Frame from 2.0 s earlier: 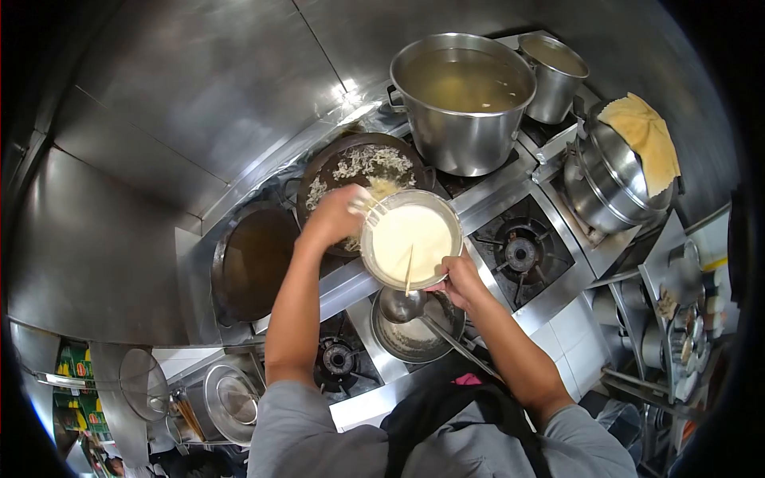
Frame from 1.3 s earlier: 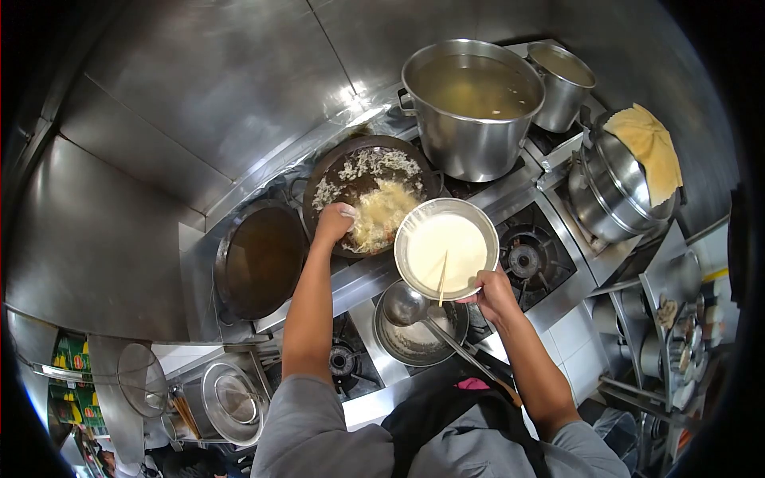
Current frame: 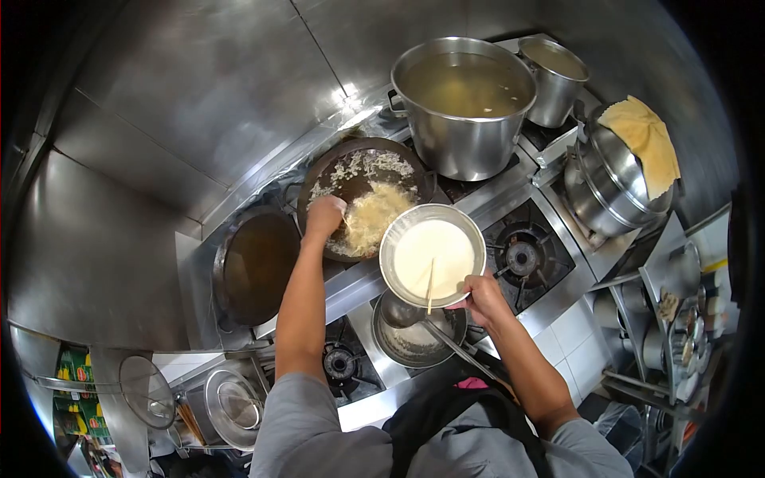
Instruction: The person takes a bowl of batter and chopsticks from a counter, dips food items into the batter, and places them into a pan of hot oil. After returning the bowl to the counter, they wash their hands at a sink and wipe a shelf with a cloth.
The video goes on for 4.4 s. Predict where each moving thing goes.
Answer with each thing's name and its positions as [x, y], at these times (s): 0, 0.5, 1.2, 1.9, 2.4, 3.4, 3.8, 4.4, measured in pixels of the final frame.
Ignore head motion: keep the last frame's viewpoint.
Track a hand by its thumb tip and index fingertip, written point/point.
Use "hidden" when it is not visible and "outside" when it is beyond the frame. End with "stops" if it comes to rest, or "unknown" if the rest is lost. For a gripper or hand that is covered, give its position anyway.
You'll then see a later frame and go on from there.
steel bowl of batter: [433, 256] [408, 248] [431, 251] [436, 255] [435, 254] [420, 251] [412, 252] [460, 259]
wooden chopsticks: [430, 286] [405, 277] [430, 279] [434, 284] [434, 283] [415, 280] [411, 279] [456, 287]
left hand: [338, 209]/[343, 207] [392, 262]/[396, 251] [347, 229]/[349, 221] [340, 206]/[341, 205] [342, 204]/[342, 203] [393, 252]/[399, 243] [343, 209]/[350, 198] [351, 205]/[356, 203]
right hand: [463, 284]/[466, 249] [437, 272]/[442, 240] [464, 277]/[467, 246] [468, 284]/[472, 250] [468, 283]/[470, 250] [449, 276]/[453, 243] [447, 275]/[448, 241] [489, 289]/[491, 258]

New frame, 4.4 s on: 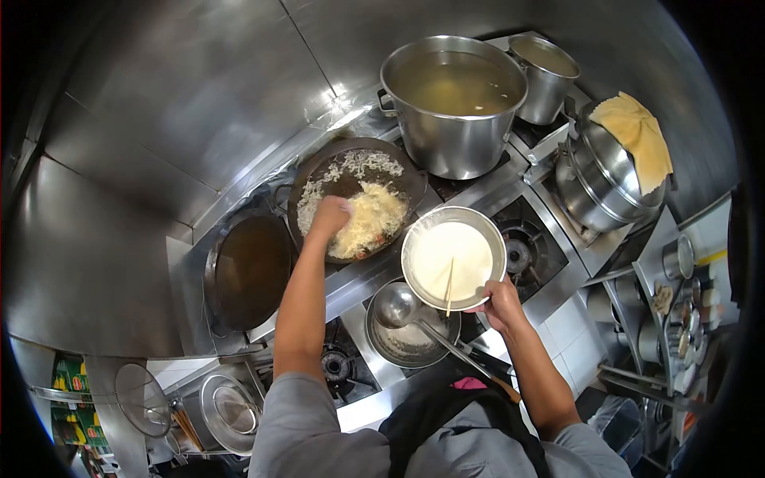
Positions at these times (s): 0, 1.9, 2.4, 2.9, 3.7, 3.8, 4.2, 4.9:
steel bowl of batter: [453, 258] hidden hidden outside outside outside outside hidden
wooden chopsticks: [449, 287] hidden hidden outside outside outside hidden hidden

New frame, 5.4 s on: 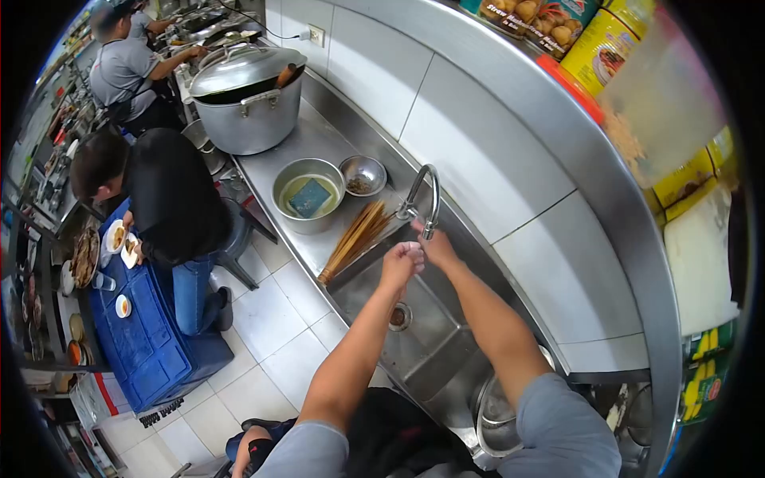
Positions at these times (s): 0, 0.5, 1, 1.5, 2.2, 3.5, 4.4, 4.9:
wire mesh skimmer: [513, 391] [513, 391] [513, 391] [513, 391] [513, 391] [620, 420] hidden hidden
left hand: [418, 247]/[420, 244] [414, 266]/[414, 268] [404, 244]/[405, 243] [397, 295]/[398, 285] [553, 454]/[551, 459] [605, 444]/[603, 447] outside outside
right hand: [420, 228]/[417, 227] [403, 256]/[398, 263] [423, 284]/[424, 284] [457, 292]/[454, 292] outside outside outside outside

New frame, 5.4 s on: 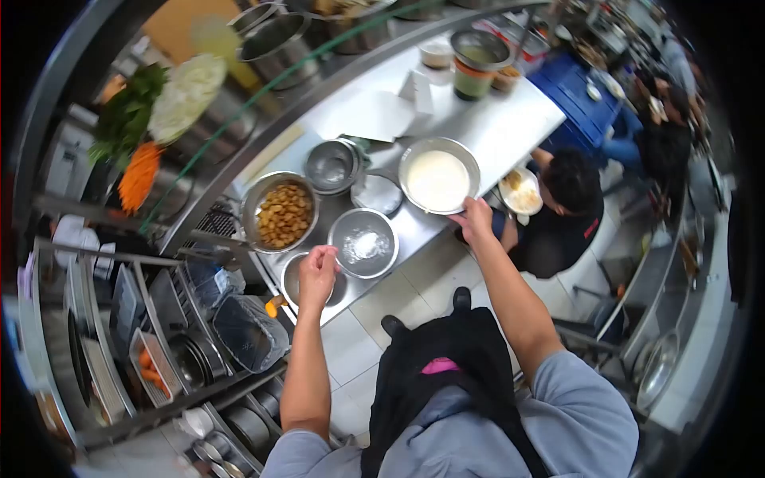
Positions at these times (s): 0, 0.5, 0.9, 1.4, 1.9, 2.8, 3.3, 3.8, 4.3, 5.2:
steel bowl of batter: [439, 176] [486, 254] [467, 275] [436, 267] [422, 261] [373, 236] hidden hidden hidden hidden
wooden chopsticks: [429, 200] [472, 286] [460, 291] [434, 281] [421, 276] hidden hidden hidden hidden hidden
white bowl of cooked food: hidden hidden [378, 237] [359, 225] [366, 231] [373, 239] [366, 230] [367, 228] [373, 231] [380, 248]
green cleaning cloth: hidden hidden hidden [440, 199] [440, 199] [440, 199] [440, 199] [440, 199] [440, 199] [375, 253]
left hand: [332, 249]/[337, 250] [419, 297]/[420, 298] [385, 251]/[381, 248] [359, 237]/[361, 231] [361, 246]/[362, 238] [353, 255]/[357, 248] [349, 242]/[354, 237] [348, 238]/[354, 232] [349, 240]/[355, 237] [376, 302]/[377, 297]
right hand: [463, 198]/[463, 193] [510, 275]/[507, 267] [487, 294]/[484, 286] [459, 278]/[454, 269] [445, 268]/[442, 263] [382, 239]/[378, 234] [374, 233]/[374, 231] [370, 230]/[369, 229] [419, 231]/[417, 232] [378, 265]/[376, 255]

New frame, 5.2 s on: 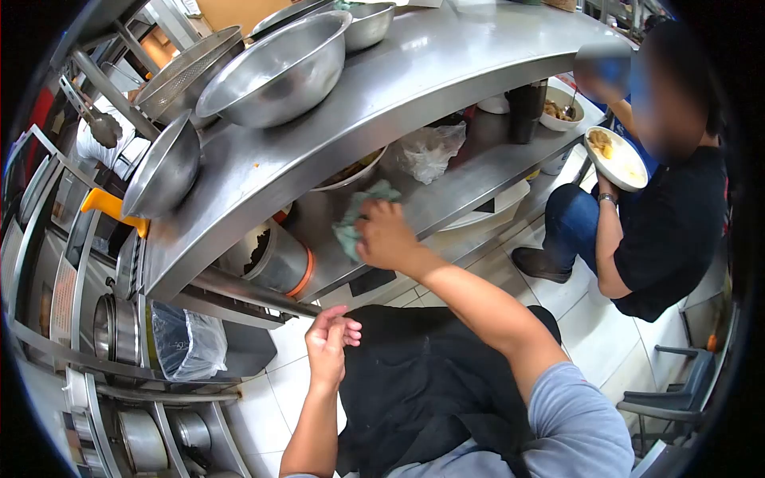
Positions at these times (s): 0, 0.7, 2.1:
green cleaning cloth: [360, 217] [437, 205] hidden
steel bowl with flour residue: [276, 71] [276, 71] [477, 203]
left hand: [340, 316]/[344, 305] [370, 322]/[378, 316] [112, 185]/[121, 172]
right hand: [361, 243]/[363, 224] [452, 218]/[450, 201] [610, 248]/[572, 231]

